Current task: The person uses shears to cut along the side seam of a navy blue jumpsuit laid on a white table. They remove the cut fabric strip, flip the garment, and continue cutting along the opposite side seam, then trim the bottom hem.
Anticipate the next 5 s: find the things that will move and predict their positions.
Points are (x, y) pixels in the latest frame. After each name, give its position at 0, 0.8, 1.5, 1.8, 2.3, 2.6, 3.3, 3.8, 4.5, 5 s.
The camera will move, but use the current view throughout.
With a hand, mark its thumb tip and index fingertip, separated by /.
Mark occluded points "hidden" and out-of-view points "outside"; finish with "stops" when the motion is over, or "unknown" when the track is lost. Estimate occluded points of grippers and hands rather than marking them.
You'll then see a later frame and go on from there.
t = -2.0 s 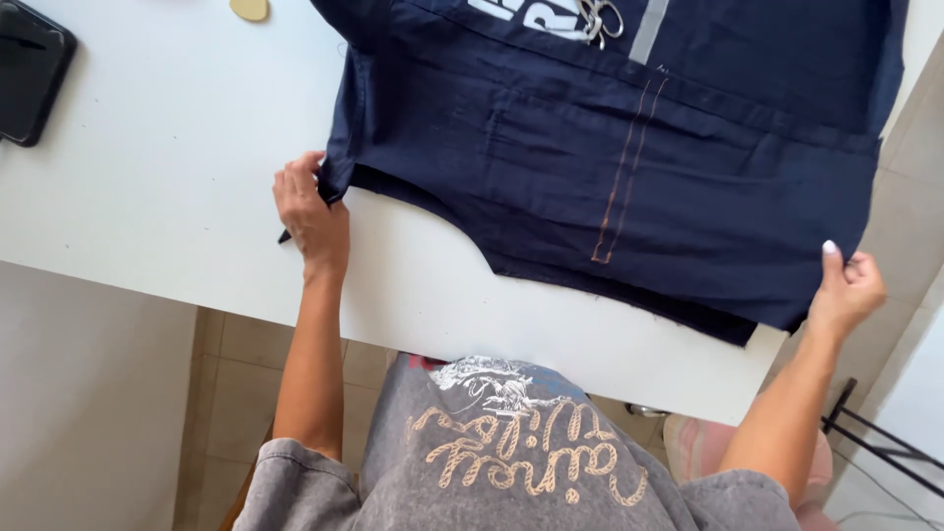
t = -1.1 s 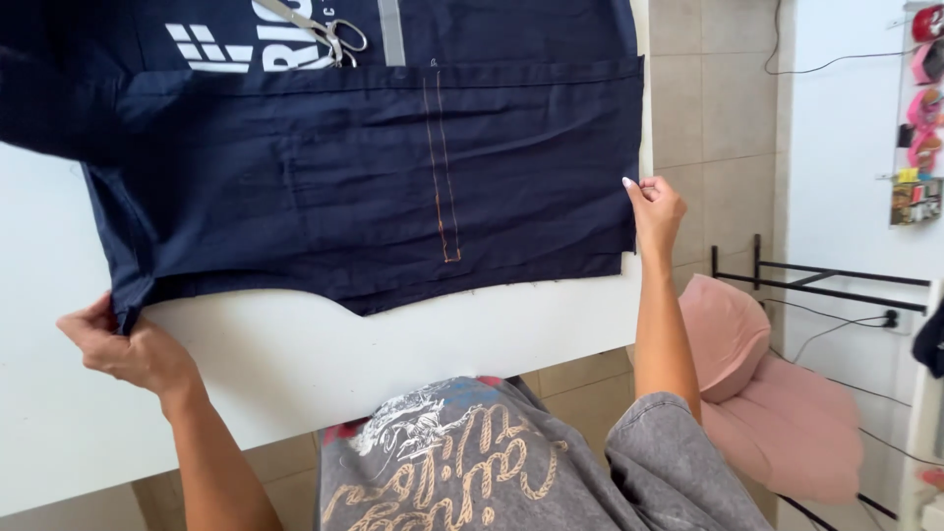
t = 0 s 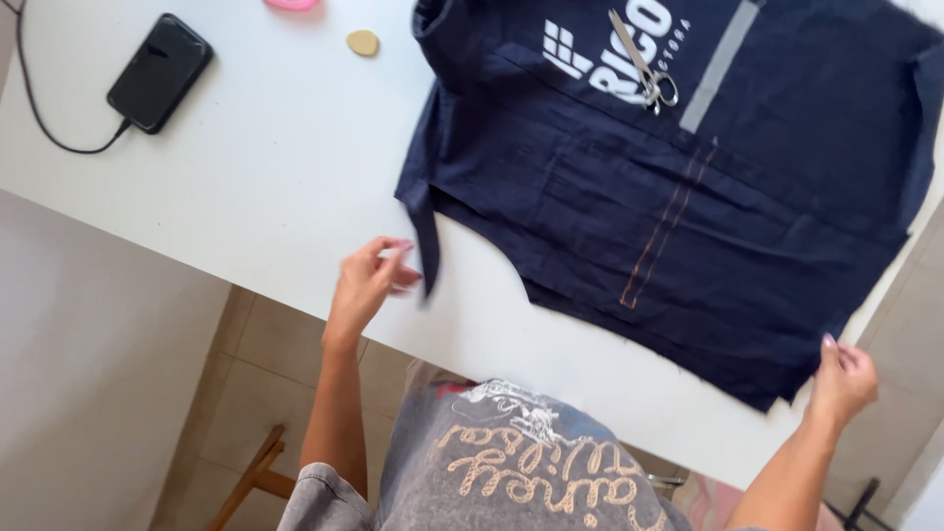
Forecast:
navy blue jumpsuit with white logo: (667, 155) (645, 130) (637, 111) (637, 105) (637, 109) (631, 116) (655, 130) (659, 139) stops
left hand: (398, 241)/(402, 246) (393, 181)/(405, 174) (387, 186)/(400, 170) (392, 179)/(397, 165) (382, 179)/(391, 172) (372, 189)/(389, 168) (510, 176)/(508, 119) (495, 203)/(504, 172) (516, 244)/(508, 251) (511, 240)/(501, 245)
right hand: (831, 336)/(843, 345) (461, 35)/(462, 8) (444, 54)/(497, 43) (428, 38)/(462, 26) (440, 32)/(443, 27) (449, 33)/outside (542, 272)/(522, 262) (539, 282)/(536, 273) (548, 285)/(547, 283) (531, 273)/(529, 257)

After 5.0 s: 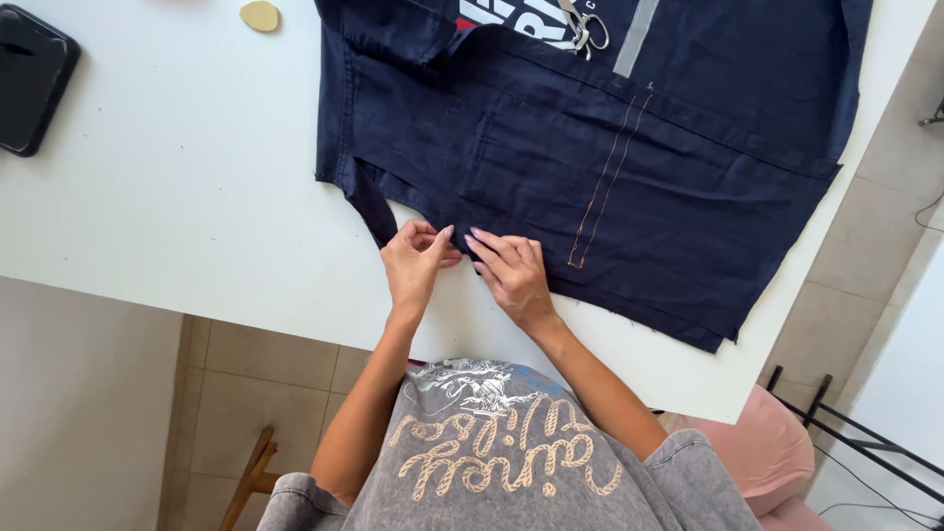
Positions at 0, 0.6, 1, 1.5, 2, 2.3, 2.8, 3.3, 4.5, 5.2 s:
navy blue jumpsuit with white logo: (590, 100) (590, 98) (589, 97) (588, 92) (589, 118) (589, 118) (589, 118) (589, 118) (594, 106) (601, 117)
left hand: (451, 227)/(442, 233) (411, 204)/(392, 198) (368, 192)/(338, 196) (413, 170)/(362, 131) (437, 190)/(356, 136) (480, 242)/(487, 198) (494, 271)/(509, 232) (496, 274)/(515, 248) (500, 279)/(521, 265) (458, 252)/(460, 245)
right hand: (474, 260)/(469, 245) (474, 265)/(461, 249) (476, 266)/(463, 250) (479, 268)/(461, 251) (479, 277)/(467, 262) (484, 289)/(475, 273) (548, 304)/(546, 290) (733, 367)/(732, 367) (713, 338)/(738, 330) (747, 327)/(739, 344)

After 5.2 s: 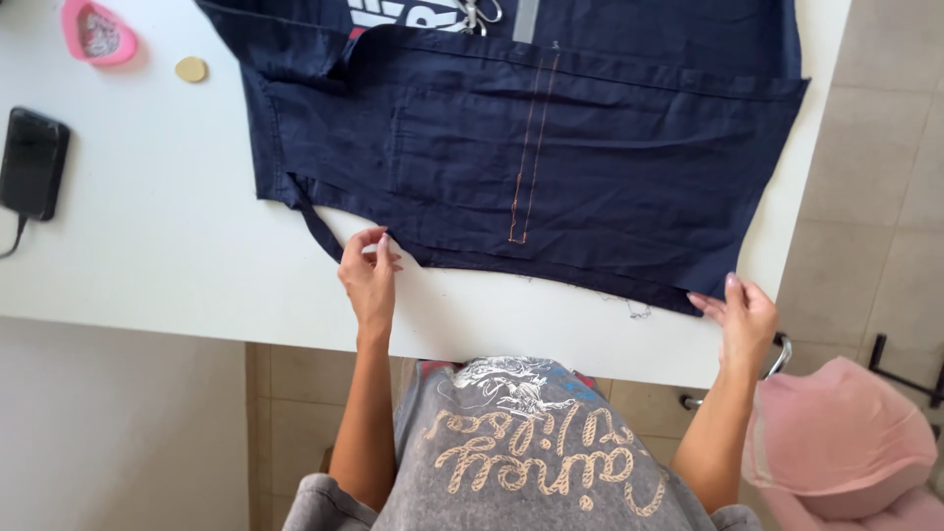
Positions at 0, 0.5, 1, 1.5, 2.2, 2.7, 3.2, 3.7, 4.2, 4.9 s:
left hand: (382, 238)/(386, 232) (412, 224)/(390, 224) (412, 229)/(396, 232) (424, 234)/(411, 240) (397, 219)/(383, 229) (402, 218)/(394, 237) (395, 199)/(383, 236) (395, 204)/(378, 238) (389, 211)/(378, 228) (267, 184)/(275, 175)
right hand: (732, 277)/(726, 297) (712, 285)/(724, 284) (674, 286)/(710, 264) (730, 275)/(727, 272) (730, 244)/(710, 274) (729, 256)/(742, 282) (728, 287)/(729, 296) (719, 289)/(723, 297) (723, 298)/(727, 298) (715, 289)/(725, 294)

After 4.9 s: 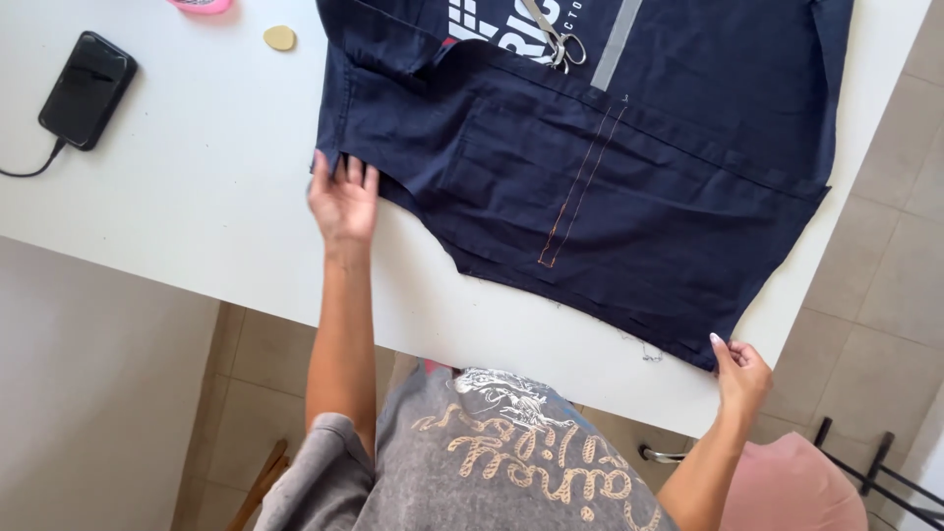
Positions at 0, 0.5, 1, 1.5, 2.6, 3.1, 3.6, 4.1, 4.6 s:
left hand: (318, 149)/(327, 143) (307, 157)/(321, 155) (303, 162)/(318, 146) (315, 168)/(327, 161) (387, 142)/(366, 81) (431, 207)/(433, 146) (474, 229)/(494, 185) (544, 272)/(577, 253) (580, 325)/(614, 306)
right hand: (714, 337)/(722, 343) (719, 343)/(733, 347) (717, 347)/(715, 363) (719, 347)/(717, 363) (419, 272)/(415, 236) (465, 245)/(461, 217) (499, 276)/(496, 251) (608, 335)/(606, 318) (717, 365)/(729, 339)

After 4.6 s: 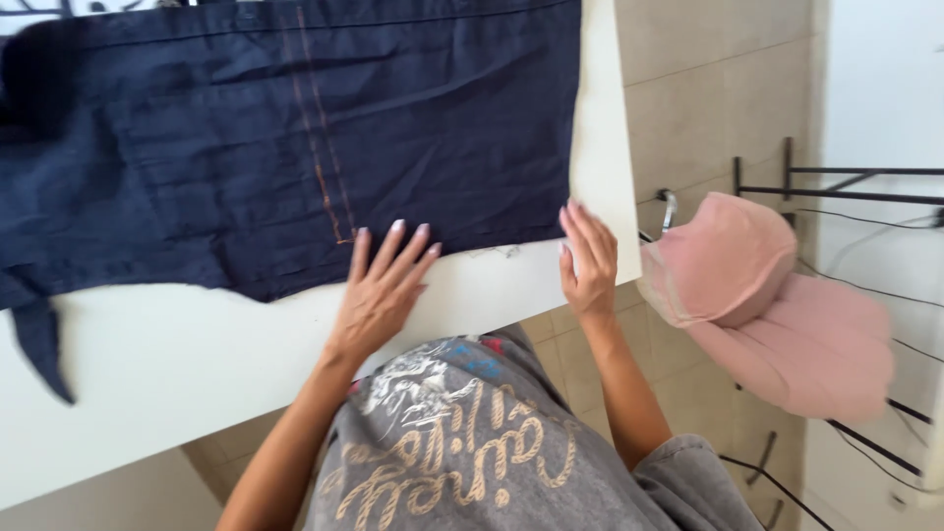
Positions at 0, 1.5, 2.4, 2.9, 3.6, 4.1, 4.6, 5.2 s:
navy blue jumpsuit with white logo: (265, 74) (265, 74) (265, 74) (260, 50) (249, 56) (235, 52) stops
silver metal shears: outside outside outside (279, 215) (320, 322) (285, 308) (283, 301) (287, 300)
left hand: (425, 284)/(440, 249) (57, 328)/outside (168, 318)/(190, 280) (209, 265)/(223, 263) (190, 272)/(199, 274) (183, 282)/(197, 283) (182, 286)/(198, 285) (188, 286)/(204, 284)
right hand: (561, 245)/(560, 211) outside outside (257, 226)/(239, 208) (311, 365)/(311, 337) (260, 344)/(268, 329) (259, 339)/(268, 324) (267, 334)/(276, 324)

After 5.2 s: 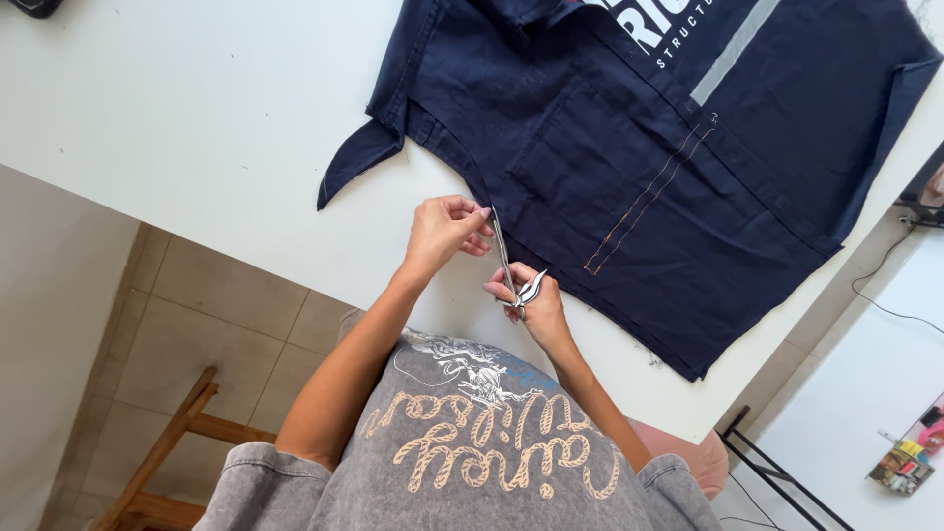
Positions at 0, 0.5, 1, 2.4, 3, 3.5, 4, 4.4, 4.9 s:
silver metal shears: (507, 271) (507, 266) (506, 259) (508, 232) (503, 208) (498, 190) (490, 171) (487, 160) (474, 146)
right hand: (486, 285)/(493, 283) (485, 280)/(492, 281) (486, 274)/(494, 276) (491, 252)/(500, 252) (487, 233)/(494, 232) (484, 216)/(494, 213) (481, 202)/(489, 196) (479, 190)/(485, 184) (465, 179)/(473, 171)

